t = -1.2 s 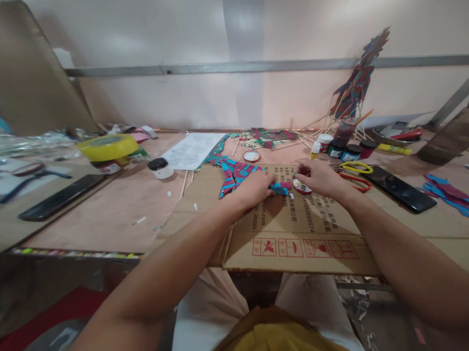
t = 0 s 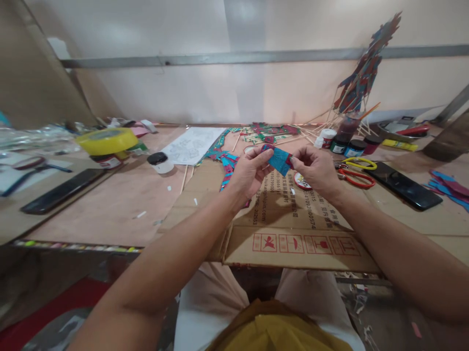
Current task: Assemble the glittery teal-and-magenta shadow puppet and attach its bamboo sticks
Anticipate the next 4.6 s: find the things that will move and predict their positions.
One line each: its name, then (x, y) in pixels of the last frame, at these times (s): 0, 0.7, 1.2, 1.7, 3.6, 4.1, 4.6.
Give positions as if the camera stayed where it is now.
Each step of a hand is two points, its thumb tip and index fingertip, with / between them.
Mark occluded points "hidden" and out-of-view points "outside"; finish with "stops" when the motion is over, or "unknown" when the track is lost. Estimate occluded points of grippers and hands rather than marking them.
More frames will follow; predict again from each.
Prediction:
teal-and-magenta shadow puppet body: (229, 168) (229, 168) (229, 168) (229, 168) (240, 170) stops
teal-and-magenta puppet leg piece: (280, 161) (286, 187) (283, 182) (283, 183) (287, 183) (283, 189) (280, 195)
left hand: (272, 151)/(269, 150) (290, 177)/(287, 167) (288, 177)/(286, 169) (286, 179)/(287, 177) (235, 168)/(224, 170) (235, 165)/(229, 163) (242, 162)/(233, 160)
right hand: (290, 160)/(294, 164) (285, 169)/(289, 173) (286, 170)/(288, 174) (285, 173)/(287, 174) (288, 165)/(288, 161) (281, 175)/(284, 170) (275, 182)/(277, 178)

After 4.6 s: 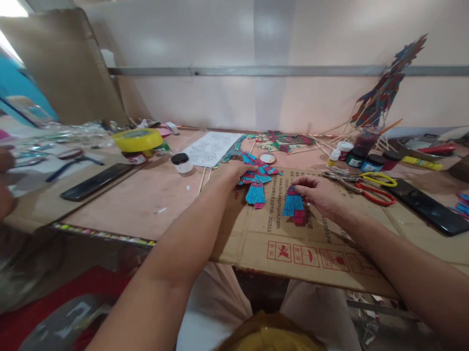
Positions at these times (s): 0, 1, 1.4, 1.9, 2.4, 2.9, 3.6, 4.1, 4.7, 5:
teal-and-magenta shadow puppet body: (256, 175) (264, 156) (269, 158) (271, 155) (272, 156) (275, 153) (277, 159) (271, 158) (264, 151) (260, 150)
teal-and-magenta puppet leg piece: (295, 204) (292, 193) (290, 193) (288, 190) (290, 191) (294, 192) (295, 193) (296, 189) (292, 181) (277, 191)
left hand: (257, 169)/(249, 166) (267, 156)/(262, 151) (277, 158)/(272, 152) (281, 160)/(277, 154) (281, 160)/(277, 154) (283, 162)/(278, 155) (281, 159)/(277, 149) (275, 159)/(271, 151) (266, 147)/(264, 148) (268, 156)/(265, 150)
right hand: (292, 191)/(292, 187) (295, 181)/(297, 182) (294, 183)/(298, 185) (295, 182)/(297, 182) (296, 182)/(296, 182) (295, 180)/(298, 174) (292, 178)/(293, 173) (292, 187)/(283, 180) (299, 180)/(292, 181) (305, 173)/(301, 173)

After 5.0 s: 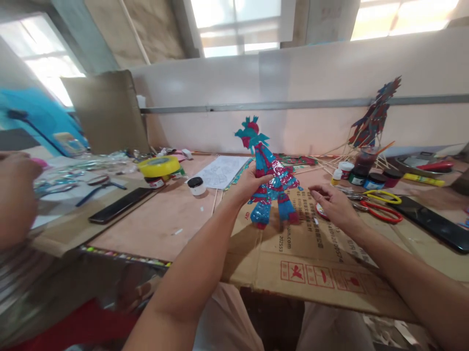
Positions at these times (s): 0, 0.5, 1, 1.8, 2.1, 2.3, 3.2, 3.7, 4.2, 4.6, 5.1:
teal-and-magenta shadow puppet body: (270, 174) (283, 179) (286, 180) (286, 182) (282, 188) (280, 190) (277, 195) (277, 204) (274, 204) (276, 206) (279, 206)
teal-and-magenta puppet leg piece: (287, 210) (289, 228) (293, 224) (294, 222) (292, 228) (291, 232) (288, 231) (289, 236) (290, 235) (289, 234) (295, 237)
red-rimmed lid of small fasteners: (322, 210) (322, 210) (322, 210) (322, 210) (322, 210) (322, 210) (322, 210) (322, 210) (322, 210) (326, 208) (323, 197)
right hand: (311, 192)/(307, 192) (286, 170)/(284, 173) (289, 170)/(286, 170) (292, 168)/(290, 165) (288, 172)/(286, 170) (284, 174)/(282, 175) (279, 189)/(276, 179) (280, 192)/(280, 190) (309, 191)/(311, 182) (326, 221)/(322, 192) (320, 207)/(319, 188)

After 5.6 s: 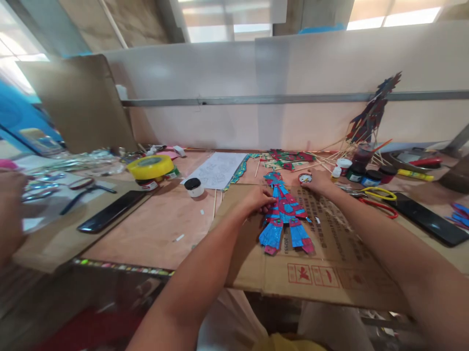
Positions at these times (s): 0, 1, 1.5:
left hand: (277, 202)/(273, 206) (272, 193)/(267, 190) (272, 191)/(269, 185)
right hand: (303, 185)/(308, 174) (273, 182)/(272, 172) (272, 180)/(272, 172)

